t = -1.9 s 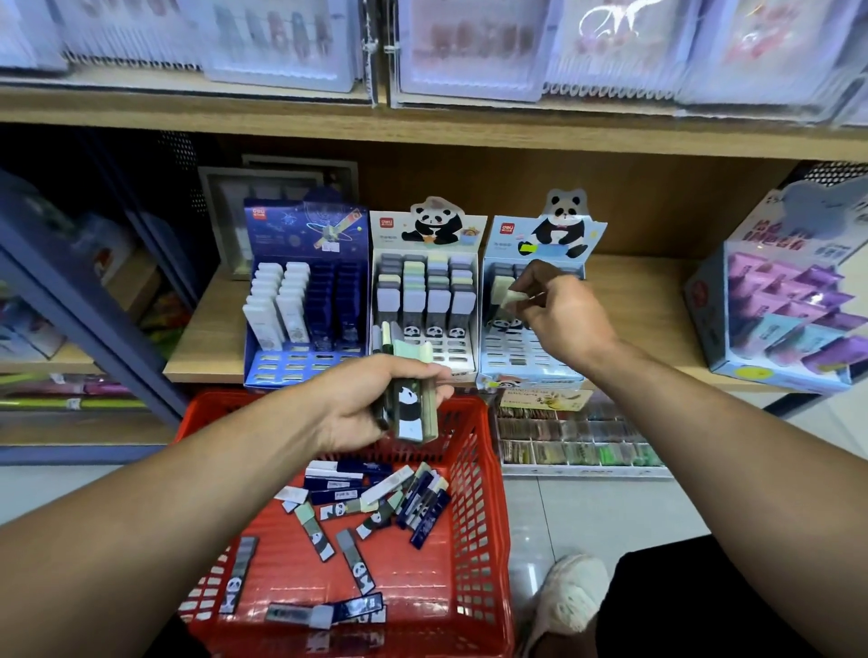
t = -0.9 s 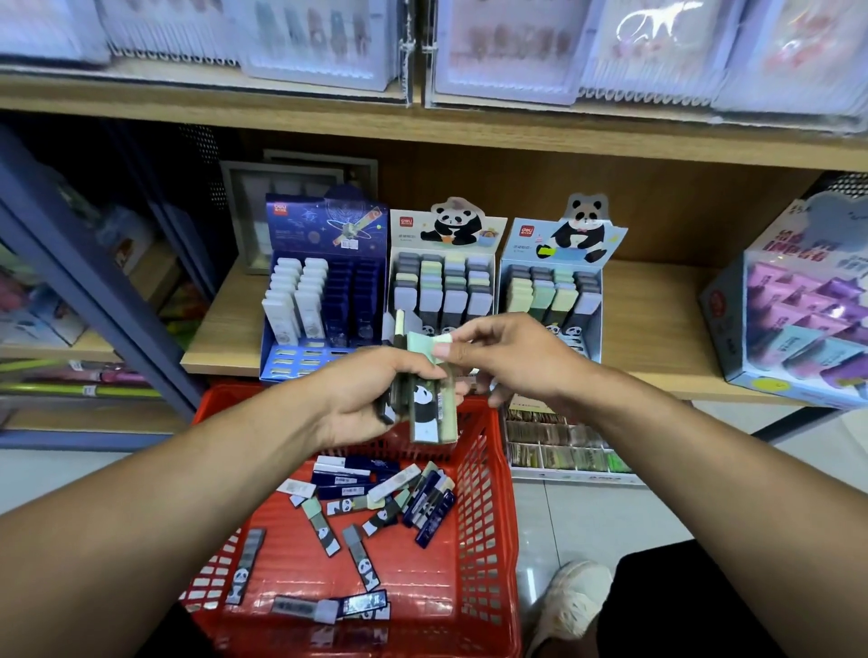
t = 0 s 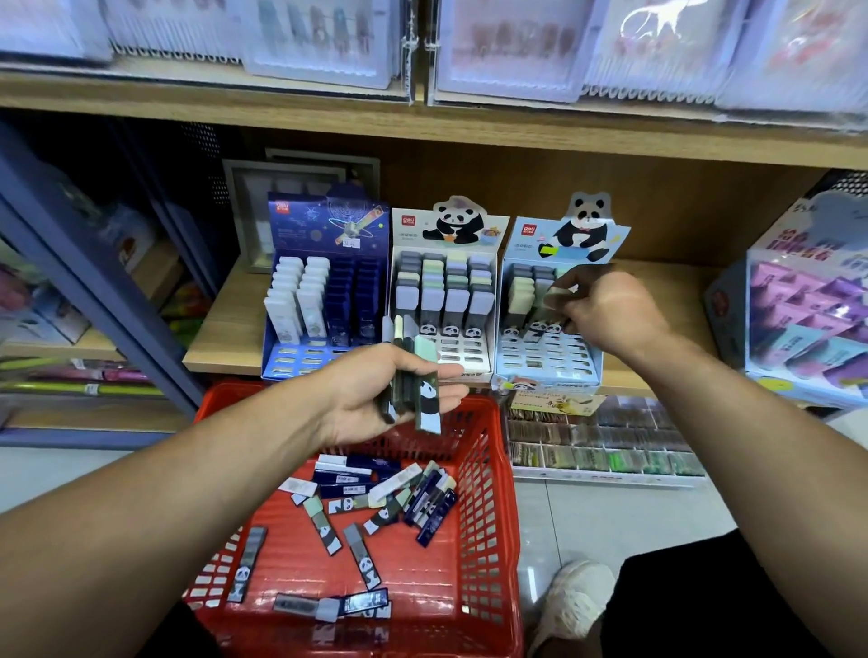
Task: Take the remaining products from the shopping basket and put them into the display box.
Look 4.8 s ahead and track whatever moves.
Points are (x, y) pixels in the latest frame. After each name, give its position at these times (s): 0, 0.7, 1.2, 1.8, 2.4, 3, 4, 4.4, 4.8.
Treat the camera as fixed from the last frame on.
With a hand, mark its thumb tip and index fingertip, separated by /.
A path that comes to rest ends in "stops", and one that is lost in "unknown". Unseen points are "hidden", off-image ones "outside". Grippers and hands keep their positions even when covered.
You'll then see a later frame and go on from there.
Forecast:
mint-capped dark panda lead case: (427, 387) (431, 379) (432, 375) (530, 329) (565, 315) (546, 301) (564, 313) stops
grey panda lead case: hidden hidden hidden hidden (446, 374) (457, 365) (592, 313) stops
left hand: (433, 376)/(459, 381) (441, 365)/(450, 373) (445, 360)/(450, 367) (441, 376)/(449, 380) (453, 379)/(461, 378) (461, 377)/(459, 368) (433, 368)/(443, 362) (438, 367)/(450, 375) (458, 372)/(464, 357)
right hand: (562, 299)/(553, 296) (563, 300)/(550, 300) (574, 334)/(556, 277) (542, 308)/(540, 300) (591, 314)/(568, 304) (546, 300)/(548, 296) (597, 323)/(588, 320) (629, 326)/(613, 322) (476, 316)/(478, 325)

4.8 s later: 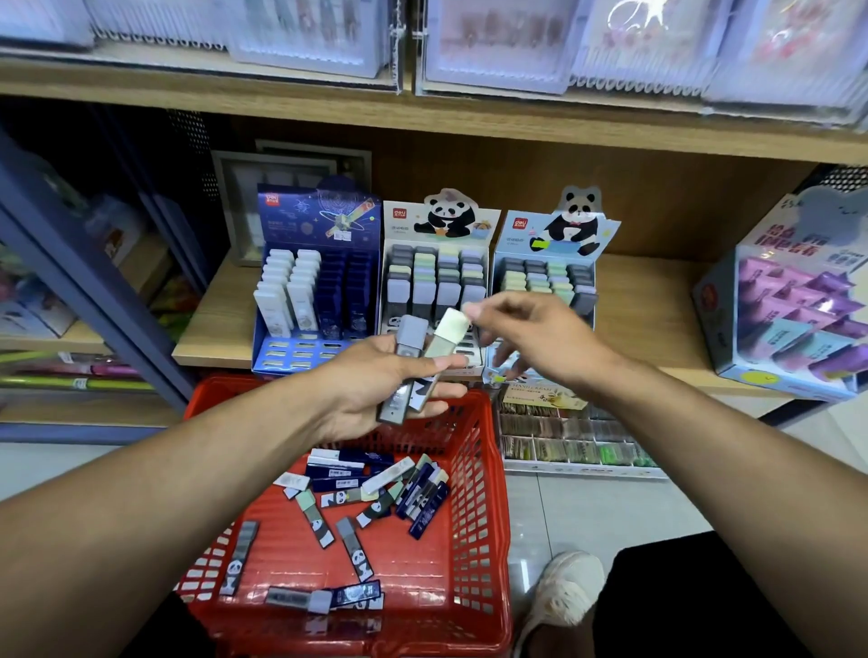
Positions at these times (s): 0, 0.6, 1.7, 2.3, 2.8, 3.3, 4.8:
cream-capped panda lead case: (437, 360) (423, 298) hidden (398, 308) stops
grey-capped panda lead case: (403, 369) (338, 373) (350, 343) (428, 298) (426, 306) stops
left hand: (449, 364)/(455, 350) (336, 327)/(360, 344) (367, 346)/(372, 313) (378, 416)/(365, 345) (384, 430)/(378, 349) (379, 442)/(390, 365) (373, 567)/(372, 554)
right hand: (466, 309)/(469, 318) (425, 279)/(429, 277) (358, 278)/(363, 306) (444, 292)/(435, 288) (429, 297)/(429, 293) (463, 300)/(423, 279) (419, 508)/(404, 495)

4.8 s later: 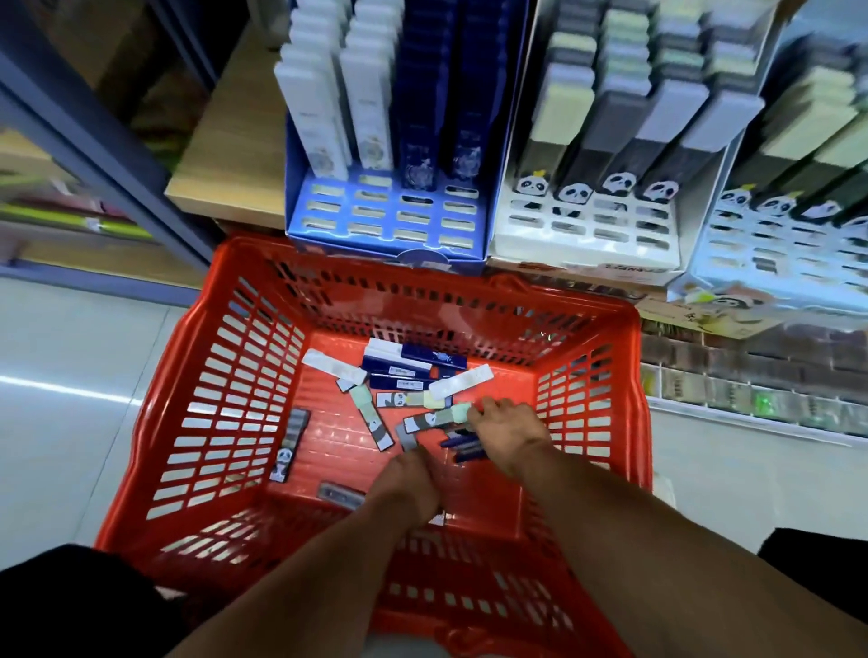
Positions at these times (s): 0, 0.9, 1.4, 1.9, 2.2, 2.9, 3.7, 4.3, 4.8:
navy blue lead case: hidden hidden hidden hidden hidden (437, 431) (554, 91) (485, 123) (473, 114)
green-capped grey panda lead case: (439, 419) (439, 419) (439, 419) hidden hidden hidden outside (490, 65) (493, 45)
white lead case: (461, 381) (461, 381) (454, 386) (445, 454) (425, 483) (446, 421) outside (533, 55) (538, 37)
lilac-capped panda lead case: (347, 498) (347, 498) (347, 498) (347, 498) (360, 491) (389, 476) outside (350, 113) (334, 219)
navy blue lead case: hidden hidden hidden hidden hidden (378, 447) outside (278, 83) (288, 182)
mint-capped panda lead case: hidden hidden hidden hidden hidden hidden (125, 208) (331, 196) (322, 263)
bunch of assorted lead cases: hidden (407, 448) (354, 429) (376, 478) (373, 481) (364, 469) (7, 41) (272, 116) (276, 198)
left hand: (437, 487)/(435, 469) (405, 480)/(383, 461) (360, 455)/(342, 452) (355, 493)/(362, 458) (353, 500)/(362, 466) (376, 499)/(364, 482) unknown
right hand: (495, 427)/(476, 407) (442, 452)/(422, 438) (475, 398)/(460, 372) (460, 438)/(443, 428) (420, 506)/(408, 469) (431, 447)/(447, 446) outside (498, 110)/(514, 22) (493, 81)/(522, 58)

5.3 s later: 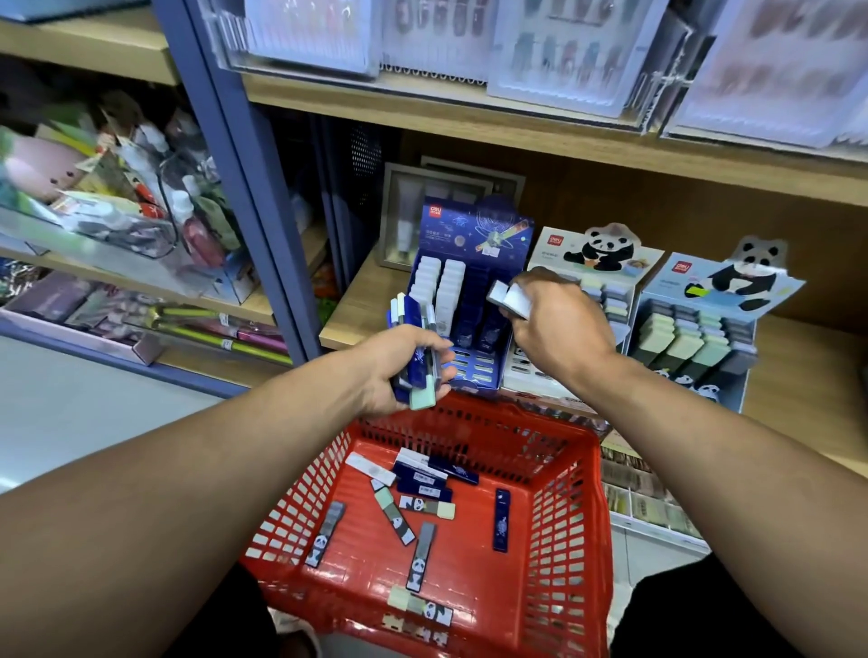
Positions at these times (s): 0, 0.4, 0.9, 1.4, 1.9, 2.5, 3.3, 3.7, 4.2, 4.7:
green-capped grey panda lead case: (499, 293) (499, 300) (540, 312) (562, 332) (548, 369) (538, 328) (586, 341) stops
white lead case: (517, 300) (515, 305) (558, 326) (577, 368) (581, 395) (605, 317) (620, 322) (611, 324) (603, 341) (607, 365)
lilac-capped panda lead case: (433, 353) (431, 352) (450, 345) (481, 340) (486, 329) (473, 345) (492, 352) (494, 353) (490, 353) (499, 356)
navy blue lead case: (415, 343) (414, 346) (431, 342) (461, 343) (461, 338) (448, 343) (472, 355) (473, 355) (469, 355) (478, 359)
mint-capped panda lead case: (422, 380) (422, 382) (441, 383) (472, 386) (472, 383) (460, 383) (477, 396) stops
bunch of assorted lead cases: (408, 350) (406, 352) (423, 348) (451, 348) (451, 342) (439, 348) (461, 359) (462, 358) (458, 358) (466, 362)
left hand: (449, 352)/(454, 358) (448, 354)/(452, 360) (467, 349)/(473, 356) (502, 344)/(506, 351) (509, 339)/(504, 337) (493, 337)/(498, 348) (503, 353)/(508, 360) (503, 351)/(508, 355) (501, 352)/(506, 357) (514, 361)/(517, 367)
right hand: (522, 315)/(511, 294) (527, 318)/(515, 309) (507, 286)/(508, 294) (534, 278)/(540, 326) (512, 321)/(524, 365) (546, 333)/(544, 317) (580, 329)/(587, 327) (599, 327)/(605, 340) (625, 353)/(601, 336) (588, 290)/(548, 315)

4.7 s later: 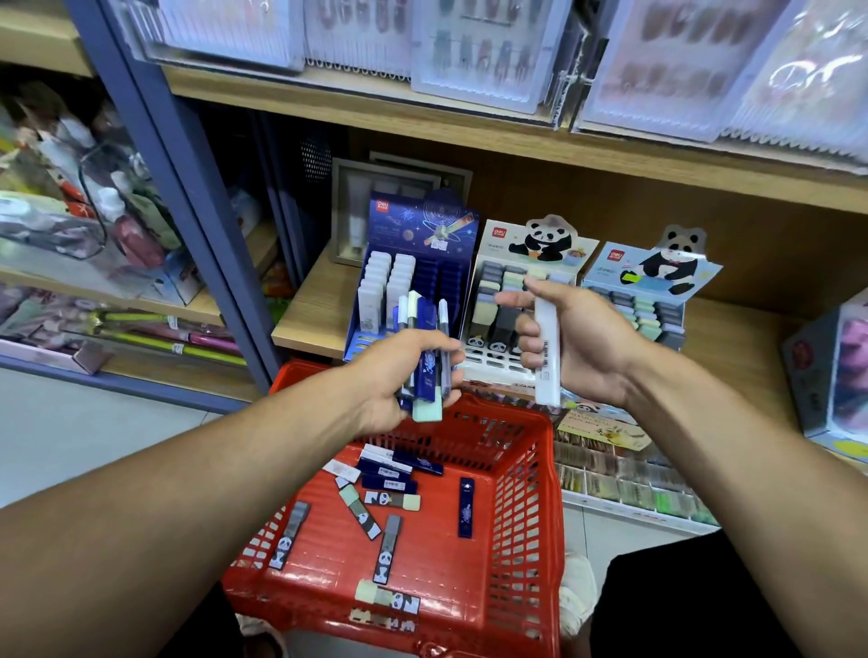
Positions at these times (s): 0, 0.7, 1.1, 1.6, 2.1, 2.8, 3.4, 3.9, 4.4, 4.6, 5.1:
white lead case: (547, 350) (489, 347) (477, 329) (397, 313) (392, 314) hidden hidden (394, 312) stops
lilac-capped panda lead case: (445, 346) (445, 351) (381, 346) (326, 311) (333, 309) (392, 317) (469, 321) (562, 332) (554, 334) stops
navy blue lead case: (426, 350) (429, 356) (378, 356) (326, 331) (327, 332) (357, 327) (425, 335) (468, 354) (481, 353) (479, 351) (499, 352)
mint-capped panda lead case: (427, 391) (430, 398) (389, 388) (340, 357) (339, 359) (364, 372) (431, 378) (468, 391) (487, 390) stops
bunch of assorted lead cases: (414, 353) (417, 358) (362, 350) (307, 324) (309, 325) (344, 333) (413, 338) (456, 354) (468, 355) stops
left hand: (460, 349)/(463, 356) (462, 356)/(466, 361) (400, 343)/(401, 348) (344, 311)/(349, 314) (348, 313)/(352, 312) (395, 317)/(412, 323) (459, 327)/(476, 335) (501, 348)/(503, 352) (504, 346)/(511, 355) (497, 344)/(508, 352) (518, 349)/(516, 349)
right hand: (526, 279)/(491, 304) (504, 296)/(495, 306) (500, 307)/(509, 300) (405, 306)/(411, 303) (399, 294)/(389, 291) (400, 284)/(399, 292) (491, 274)/(483, 284) (579, 318)/(576, 317) (584, 316)/(565, 308) (578, 322)/(565, 316) (597, 347)/(567, 325)

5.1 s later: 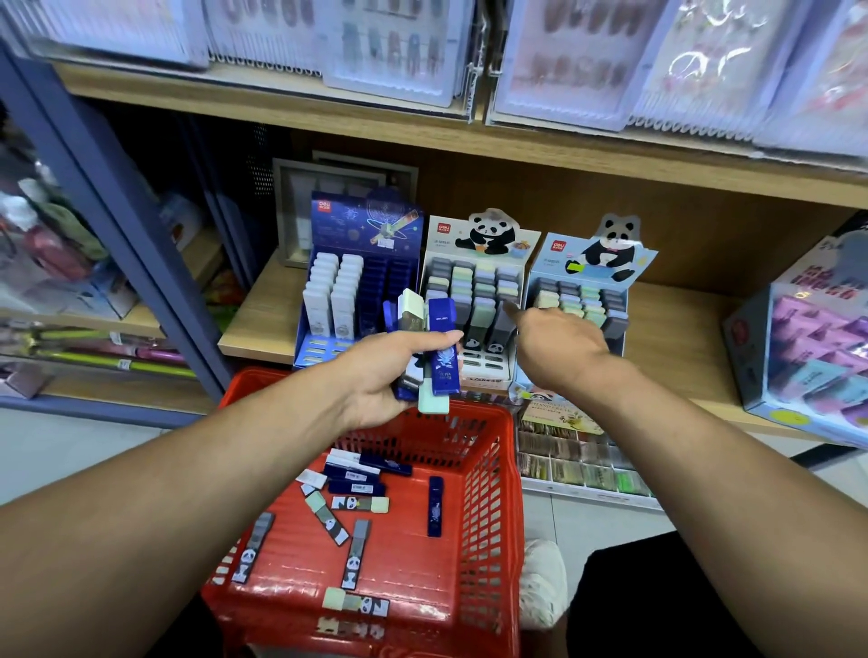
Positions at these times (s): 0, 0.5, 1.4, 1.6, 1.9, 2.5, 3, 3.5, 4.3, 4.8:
navy blue lead case: (443, 347) (431, 367) (365, 326) (365, 322) (363, 318) hidden hidden hidden hidden hidden
mint-capped panda lead case: (433, 380) (412, 381) (311, 357) (314, 354) (317, 351) (414, 327) (549, 318) (565, 321) (594, 320) hidden
yellow-capped panda lead case: (412, 326) (393, 345) (276, 331) (276, 328) (277, 322) (346, 311) (417, 361) (445, 356) (505, 373) (571, 330)
bunch of assorted lead cases: (410, 353) (389, 366) (281, 350) (282, 348) (282, 344) (351, 338) (409, 361) (422, 359) (442, 375) (450, 371)
left hand: (461, 343)/(461, 344) (448, 358)/(445, 361) (327, 339)/(326, 336) (334, 334)/(328, 332) (338, 327)/(328, 327) (404, 323)/(402, 331) (435, 352)/(440, 353) (460, 361)/(468, 366) (467, 375)/(471, 375) (469, 377)/(482, 380)
right hand: (543, 336)/(515, 316) (435, 331)/(436, 330) (364, 313)/(360, 310) (380, 299)/(360, 287) (361, 307)/(367, 296) (438, 341)/(437, 336) (576, 312)/(557, 292) (568, 323)/(554, 318) (507, 338)/(504, 336) (576, 324)/(571, 318)

